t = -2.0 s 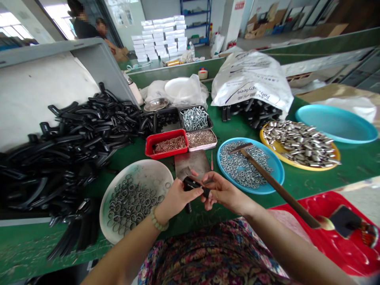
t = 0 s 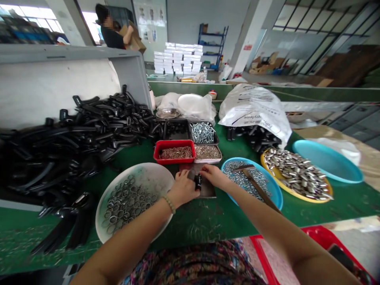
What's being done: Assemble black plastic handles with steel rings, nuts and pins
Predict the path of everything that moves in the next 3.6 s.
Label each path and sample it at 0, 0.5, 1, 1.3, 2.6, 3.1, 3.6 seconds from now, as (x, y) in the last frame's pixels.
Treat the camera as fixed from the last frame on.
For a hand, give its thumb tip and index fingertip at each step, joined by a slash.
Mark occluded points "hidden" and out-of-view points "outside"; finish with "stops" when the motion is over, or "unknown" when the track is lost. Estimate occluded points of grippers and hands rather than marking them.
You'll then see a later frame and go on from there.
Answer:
black plastic handle with pivot piece: (197, 182) (198, 183) (198, 182) (197, 181) (198, 181) (203, 183) (205, 185)
hammer with wooden handle: (260, 191) (260, 188) (233, 179) (268, 187) (295, 193) stops
left hand: (198, 188)/(197, 176) (198, 189)/(196, 179) (197, 188)/(196, 175) (199, 185)/(202, 175) (207, 176)/(196, 166) (212, 177)/(199, 165) (216, 180)/(202, 166)
right hand: (202, 172)/(203, 174) (242, 175)/(246, 170) (215, 177)/(211, 169) (241, 178)/(240, 169) (283, 171)/(286, 170) (287, 165)/(292, 167) unknown

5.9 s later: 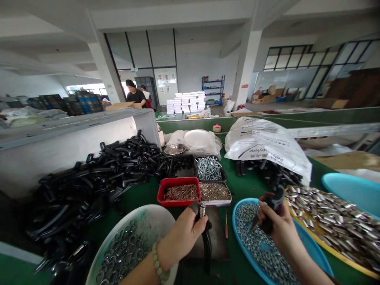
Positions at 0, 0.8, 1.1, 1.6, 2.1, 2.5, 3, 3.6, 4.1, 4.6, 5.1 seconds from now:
black plastic handle with pivot piece: (206, 236) (200, 275) (200, 277) outside (208, 279) (209, 237) (202, 240) (202, 240) (202, 240) (203, 241) (207, 237)
curved black plastic handle: (279, 200) outside outside outside outside (201, 223) (200, 223) (200, 223) (200, 223) (205, 223) (209, 220)
hammer with wooden handle: (291, 253) (291, 253) (291, 253) (291, 253) (291, 253) (291, 253) (291, 253) (291, 253) (291, 253) (291, 253) (303, 260)
shiny steel spring piece: (202, 210) (209, 236) (208, 234) (213, 241) (213, 236) (214, 232) (216, 229) stops
left hand: (205, 217)/(204, 218) (211, 246)/(204, 249) (213, 247)/(202, 254) (213, 253)/(205, 252) (215, 241)/(210, 245) (209, 241)/(214, 238) (180, 191)/(181, 190) (178, 189)/(180, 184) (198, 220)/(197, 208) (201, 222)/(200, 209) (204, 224)/(208, 210)

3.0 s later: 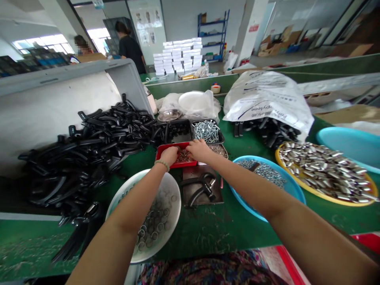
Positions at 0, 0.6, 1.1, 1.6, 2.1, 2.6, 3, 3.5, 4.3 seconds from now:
black plastic handle with pivot piece: (200, 192) (200, 192) (200, 192) (201, 193) (204, 190) (205, 189) (205, 191) (200, 183) (197, 188)
curved black plastic handle: (197, 180) (197, 180) (197, 180) (203, 180) (207, 178) (207, 177) (207, 178) (209, 192) (208, 192)
hammer with wooden handle: (282, 192) (282, 192) (282, 192) (282, 192) (294, 203) (267, 203) (254, 201) (283, 194) (283, 194)
shiny steel spring piece: (212, 183) (212, 183) (212, 183) (213, 184) (214, 183) (214, 183) (213, 184) (209, 181) (203, 177)
left hand: (178, 155)/(179, 155) (175, 154)/(177, 149) (196, 179)/(195, 169) (199, 179)/(198, 169) (202, 181)/(206, 170) (206, 188)/(209, 183) (203, 196)/(206, 186) (200, 185)/(201, 191) (211, 148)/(209, 151)
right hand: (191, 154)/(190, 151) (200, 155)/(197, 156) (217, 176)/(217, 178) (217, 182)/(216, 182) (260, 182)/(260, 178) (247, 186)/(242, 179) (236, 183)/(231, 175) (228, 163)/(226, 159) (213, 171)/(211, 173)

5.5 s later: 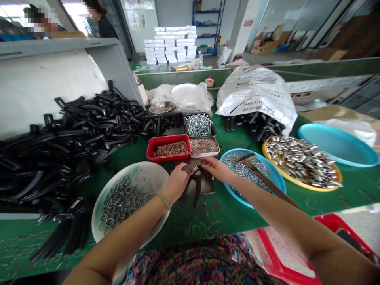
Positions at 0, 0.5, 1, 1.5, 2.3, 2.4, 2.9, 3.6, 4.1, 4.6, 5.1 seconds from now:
hammer with wooden handle: (267, 182) (266, 183) (236, 185) (221, 180) (240, 191) (242, 190) (241, 197) (237, 195) (236, 197) (234, 197) (225, 196)
left hand: (192, 172)/(193, 171) (192, 174)/(192, 175) (193, 186)/(195, 178) (192, 184)/(194, 177) (200, 144)/(199, 146) (201, 145)/(199, 146) (202, 139)/(202, 139) (198, 172)/(195, 172) (195, 177)/(197, 177) (196, 176)/(195, 176) (185, 199)/(190, 188)
right hand: (203, 165)/(199, 161) (247, 172)/(243, 166) (229, 177)/(223, 167) (214, 175)/(209, 166) (231, 178)/(227, 166) (234, 178)/(230, 168) (231, 180)/(228, 172) (228, 183)/(224, 175) (226, 185)/(223, 177) (225, 186)/(220, 178) (216, 190)/(210, 175)

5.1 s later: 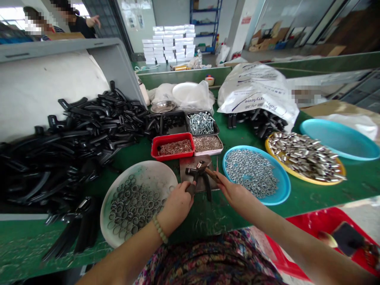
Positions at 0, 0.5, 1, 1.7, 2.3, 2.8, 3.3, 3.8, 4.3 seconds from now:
black plastic handle with pivot piece: (192, 180) (194, 179) (194, 179) (202, 182) (207, 182) (207, 184) (202, 183) (203, 171) (118, 223)
curved black plastic handle: (206, 180) (206, 179) (206, 179) (210, 177) (220, 179) (220, 182) (213, 181) (210, 170) (126, 224)
hammer with wooden handle: (231, 192) (271, 175) (279, 188) stops
shiny steel spring piece: (199, 165) (198, 164) (198, 164) (196, 167) (206, 159) (206, 161) (200, 162) (172, 174) (134, 190)
left hand: (191, 196)/(195, 185) (164, 152)/(161, 155) (163, 148)/(165, 149) (163, 144)/(164, 146) (189, 165)/(187, 162) (192, 170)/(190, 165) (186, 170)/(189, 171) (167, 186)/(168, 182) (114, 223)/(122, 212)
right hand: (222, 186)/(215, 172) (258, 171)/(257, 158) (230, 166)/(228, 161) (208, 175)/(211, 173) (219, 170)/(218, 182) (218, 172)/(220, 187) (211, 169)/(214, 185) (203, 179)/(209, 178) (139, 235)/(136, 218)

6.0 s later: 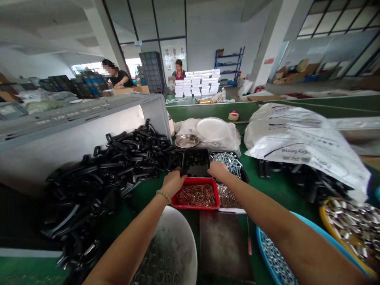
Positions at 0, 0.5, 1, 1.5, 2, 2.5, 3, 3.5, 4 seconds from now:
black rectangular tray: (195, 163) (196, 162) (208, 146) (204, 134) (205, 141) (205, 135) (198, 125) (194, 126) (197, 124)
bunch of small black parts: (195, 162) (196, 160) (206, 144) (199, 131) (198, 139) (200, 131) (193, 126) (186, 131) (183, 133)
left hand: (186, 176)/(182, 172) (180, 175)/(179, 170) (176, 184)/(176, 179) (198, 150)/(200, 148) (206, 153)/(206, 151) (181, 182)/(184, 179) (183, 197)/(187, 192) (185, 187)/(188, 183) (197, 152)/(197, 154)
right hand: (208, 170)/(211, 167) (208, 164)/(211, 165) (224, 147)/(226, 149) (219, 134)/(221, 136) (218, 138)/(220, 140) (217, 129)/(217, 130) (199, 117)/(199, 116) (194, 118)/(193, 116) (196, 114)/(194, 114)

